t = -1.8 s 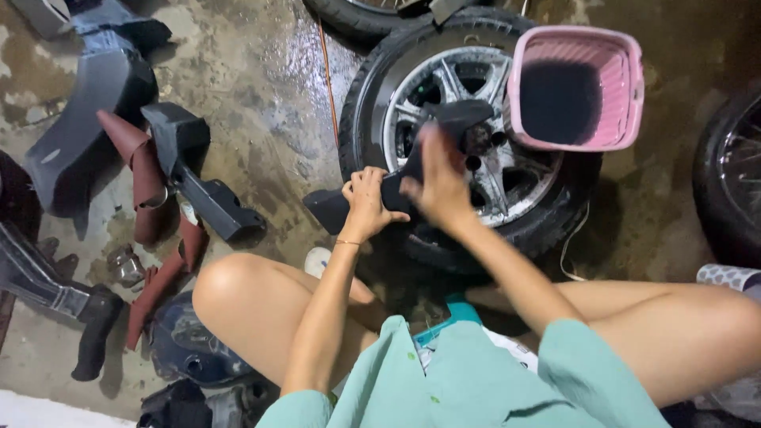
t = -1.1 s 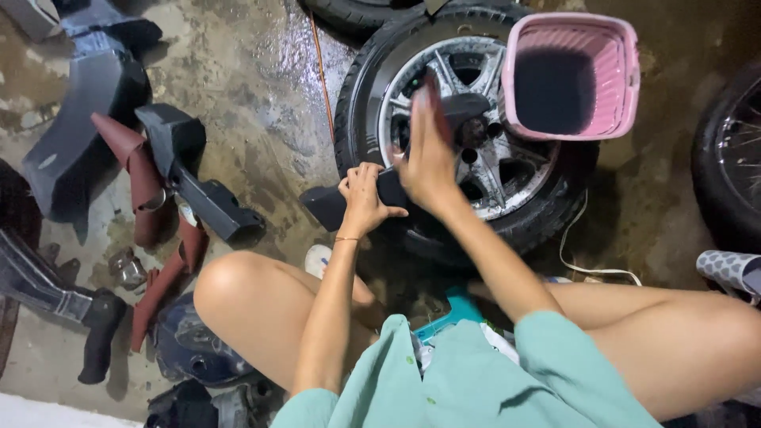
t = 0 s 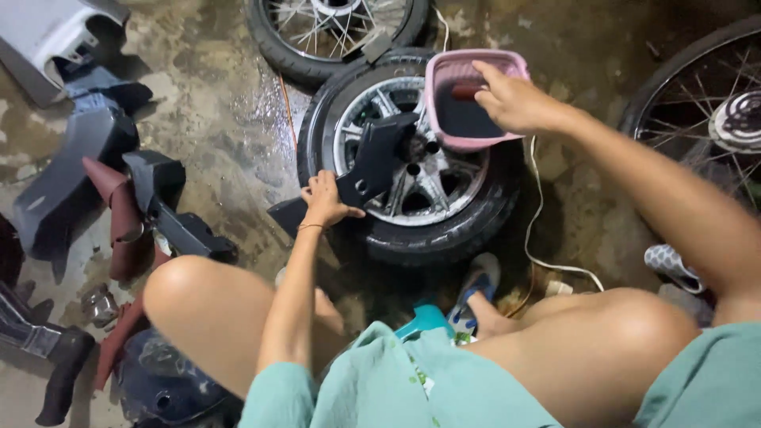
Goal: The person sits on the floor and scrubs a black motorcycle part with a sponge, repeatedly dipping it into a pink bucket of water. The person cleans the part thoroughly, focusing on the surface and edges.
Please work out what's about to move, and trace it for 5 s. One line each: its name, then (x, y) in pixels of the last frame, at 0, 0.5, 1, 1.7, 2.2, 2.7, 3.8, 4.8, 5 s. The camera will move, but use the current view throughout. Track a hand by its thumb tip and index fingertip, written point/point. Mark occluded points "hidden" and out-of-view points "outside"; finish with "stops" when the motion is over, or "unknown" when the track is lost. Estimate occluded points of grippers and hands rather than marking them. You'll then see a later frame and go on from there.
reddish-brown scrubbing pad: (467, 92) (525, 80) (486, 93) (462, 99) (385, 112) (388, 90) (362, 158) (384, 119) (369, 141)
left hand: (365, 217)/(334, 177) (363, 213)/(336, 164) (372, 216)/(341, 168) (359, 219)/(344, 164) (361, 219)/(347, 174) (360, 215)/(345, 169) (364, 216)/(339, 176) stops
right hand: (479, 92)/(475, 63) (538, 80)/(535, 51) (488, 96)/(490, 75) (472, 98)/(474, 74) (342, 146)/(360, 103) (354, 131)/(370, 89) (347, 208)/(346, 162) (391, 136)/(401, 136) (373, 164)/(373, 156)

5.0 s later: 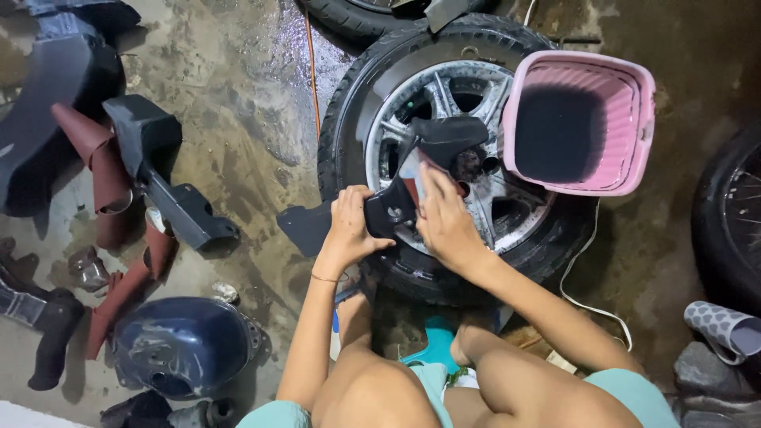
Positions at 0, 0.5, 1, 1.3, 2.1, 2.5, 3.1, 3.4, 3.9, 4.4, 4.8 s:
reddish-brown scrubbing pad: (420, 174) (411, 168) (401, 197) (428, 123) (399, 161) (397, 186) (403, 134) (398, 198) (406, 211) (402, 211) (401, 179)
right hand: (420, 206)/(421, 194) (396, 196)/(399, 162) (380, 255)/(390, 192) (397, 169)/(422, 112) (383, 196)/(385, 150) (389, 207)/(380, 179) (401, 159)/(396, 129) (384, 229)/(385, 195) (389, 257)/(400, 205) (393, 257)/(397, 209) (390, 216)/(391, 175)

